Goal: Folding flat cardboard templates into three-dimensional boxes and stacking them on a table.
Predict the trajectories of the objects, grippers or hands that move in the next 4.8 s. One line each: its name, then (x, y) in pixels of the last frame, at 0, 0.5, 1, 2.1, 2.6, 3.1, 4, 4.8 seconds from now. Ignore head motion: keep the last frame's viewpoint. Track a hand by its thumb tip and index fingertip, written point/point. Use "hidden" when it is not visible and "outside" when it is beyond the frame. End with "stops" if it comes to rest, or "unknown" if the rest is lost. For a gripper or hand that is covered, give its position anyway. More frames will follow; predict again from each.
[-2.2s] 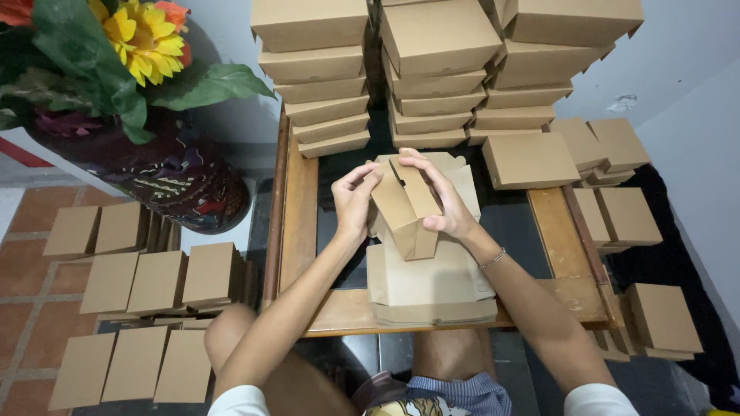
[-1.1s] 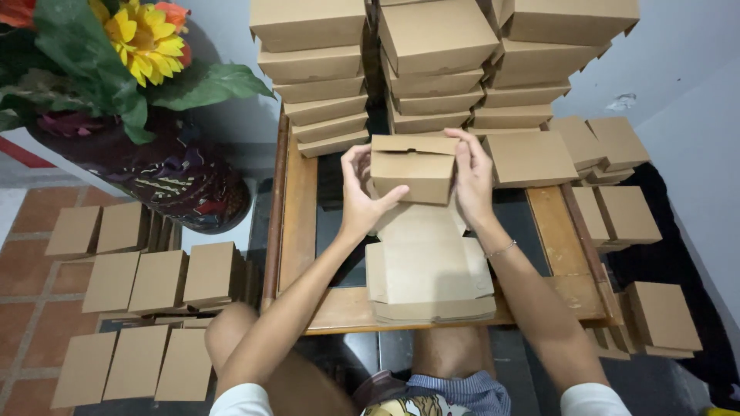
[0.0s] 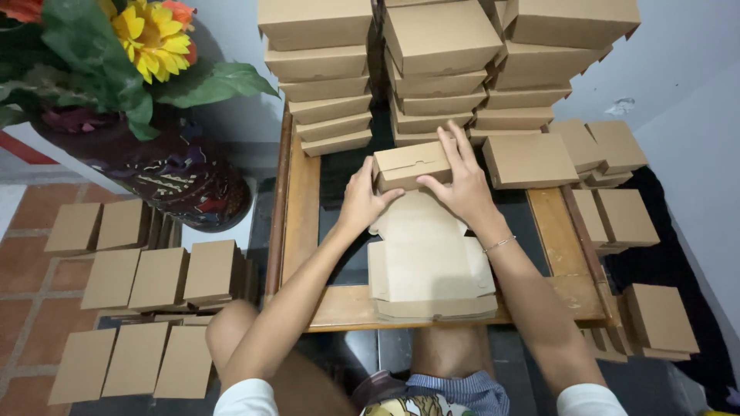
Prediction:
folded brown cardboard box: (413, 166) (416, 170) (411, 171) (431, 167) (431, 169) (425, 176) (420, 177) (430, 174)
left hand: (404, 193)/(383, 168) (402, 195)/(383, 178) (406, 191)/(392, 159) (417, 198)/(394, 168) (412, 201)/(399, 169) (417, 197)/(376, 149) (419, 198)/(403, 167) (415, 198)/(406, 165)
right hand: (416, 178)/(438, 128) (392, 192)/(385, 162) (403, 191)/(419, 153) (424, 179)/(446, 129) (395, 193)/(394, 166) (444, 154)/(443, 140) (410, 197)/(417, 166) (409, 184)/(426, 152)

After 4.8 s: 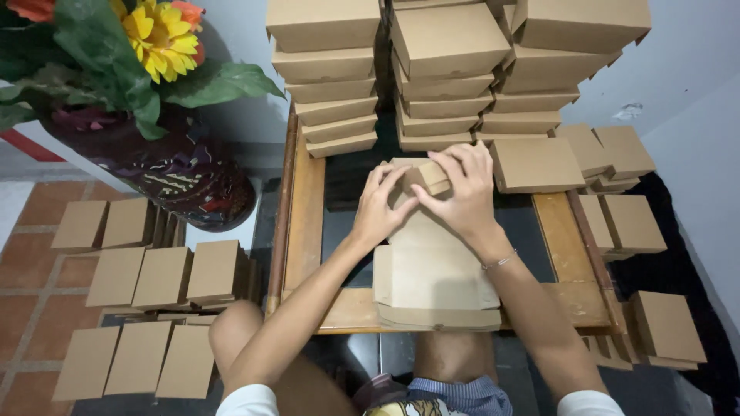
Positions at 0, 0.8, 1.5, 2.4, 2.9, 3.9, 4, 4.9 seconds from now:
folded brown cardboard box: (435, 176) (433, 189) (436, 196) (433, 194) (435, 196) (489, 174) (527, 160) (548, 155)
left hand: (420, 199)/(410, 167) (405, 199)/(400, 157) (407, 185)/(408, 180) (393, 175)/(401, 178) (392, 176)/(400, 187) (399, 191)/(393, 162) (398, 192)/(394, 163) (390, 189)/(388, 166)
right hand: (414, 186)/(431, 154) (449, 228)/(452, 183) (430, 240)/(451, 195) (421, 234)/(443, 199) (420, 243)/(443, 199) (467, 221)/(505, 168) (497, 195)/(543, 158) (525, 195)/(571, 154)

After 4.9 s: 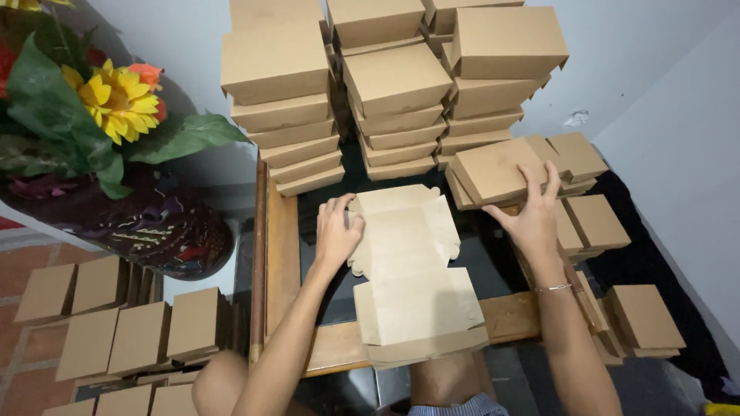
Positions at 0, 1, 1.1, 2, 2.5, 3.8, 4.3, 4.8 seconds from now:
left hand: (359, 219)/(355, 197) (357, 216)/(350, 191) (354, 216)/(353, 192) (357, 201)/(352, 185) (366, 200)/(362, 188) (366, 202)/(360, 186) (360, 199)/(354, 189) (359, 194)/(352, 189)
right hand: (484, 210)/(519, 168) (474, 197)/(522, 161) (476, 200)/(509, 173) (422, 237)/(425, 232) (417, 241)/(420, 238) stops

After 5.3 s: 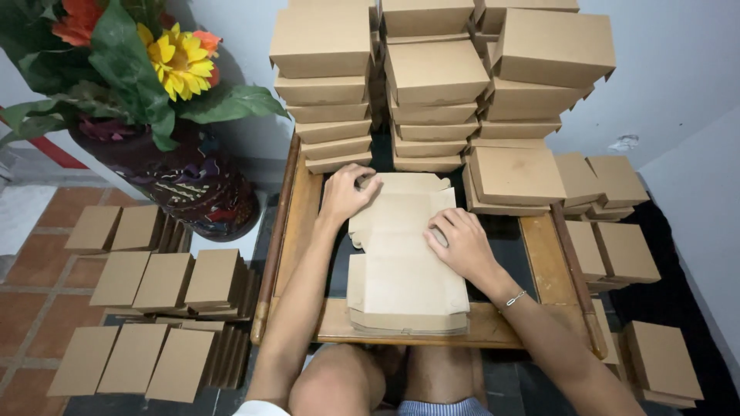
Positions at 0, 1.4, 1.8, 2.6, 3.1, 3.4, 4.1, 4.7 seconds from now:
left hand: (380, 179)/(376, 174) (379, 193)/(377, 172) (381, 192)/(378, 171) (380, 189)/(384, 168) (371, 190)/(380, 168) (365, 191)/(373, 178) (366, 191)/(377, 187) (382, 195)/(380, 188)
right hand: (428, 234)/(432, 230) (427, 234)/(431, 228) (426, 234)/(431, 228) (413, 205)/(421, 181) (420, 204)/(430, 169) (431, 201)/(430, 174) (441, 200)/(423, 195) (431, 206)/(421, 197)

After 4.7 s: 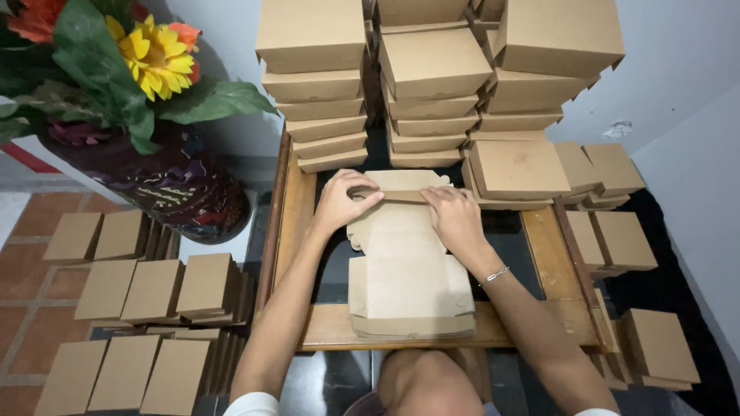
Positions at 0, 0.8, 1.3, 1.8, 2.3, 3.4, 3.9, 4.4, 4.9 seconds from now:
left hand: (381, 196)/(378, 188) (388, 211)/(382, 170) (378, 194)/(383, 172) (363, 189)/(382, 172) (365, 186)/(378, 176) (360, 182)/(374, 176) stops
right hand: (431, 205)/(420, 195) (417, 210)/(417, 195) (389, 237)/(398, 197) (362, 248)/(366, 201) (373, 249)/(375, 201) (392, 248)/(404, 202) (355, 245)/(362, 197) (372, 248)/(377, 197) (399, 224)/(408, 191)

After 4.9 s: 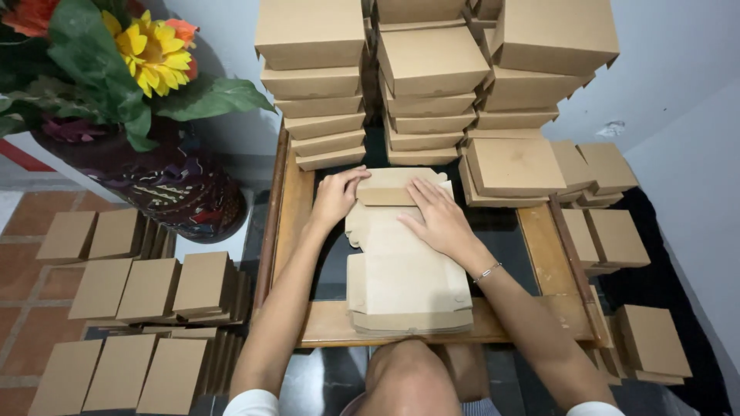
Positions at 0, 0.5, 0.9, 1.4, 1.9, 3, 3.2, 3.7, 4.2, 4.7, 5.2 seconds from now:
flat die-cut cardboard template: (405, 251) (404, 250) (404, 250) (403, 248) (403, 248) (403, 229) (408, 226) (407, 224) (405, 235) stops
left hand: (356, 179)/(372, 174) (355, 178)/(370, 174) (363, 172)/(370, 169) (382, 196)/(375, 180) (379, 194)/(371, 175) (344, 155)/(351, 162) (324, 155)/(371, 163) (361, 173)/(365, 169) (366, 176)/(366, 181) (381, 190)/(377, 178) (349, 164)/(386, 177)
right hand: (398, 219)/(407, 186) (413, 203)/(406, 186) (420, 194)/(407, 188) (421, 189)/(410, 185) (422, 187)/(412, 182) (437, 180)/(467, 140) (448, 174)/(480, 138) (442, 176)/(471, 140) (402, 212)/(403, 206) (387, 235)/(388, 206) (386, 235)/(390, 209)

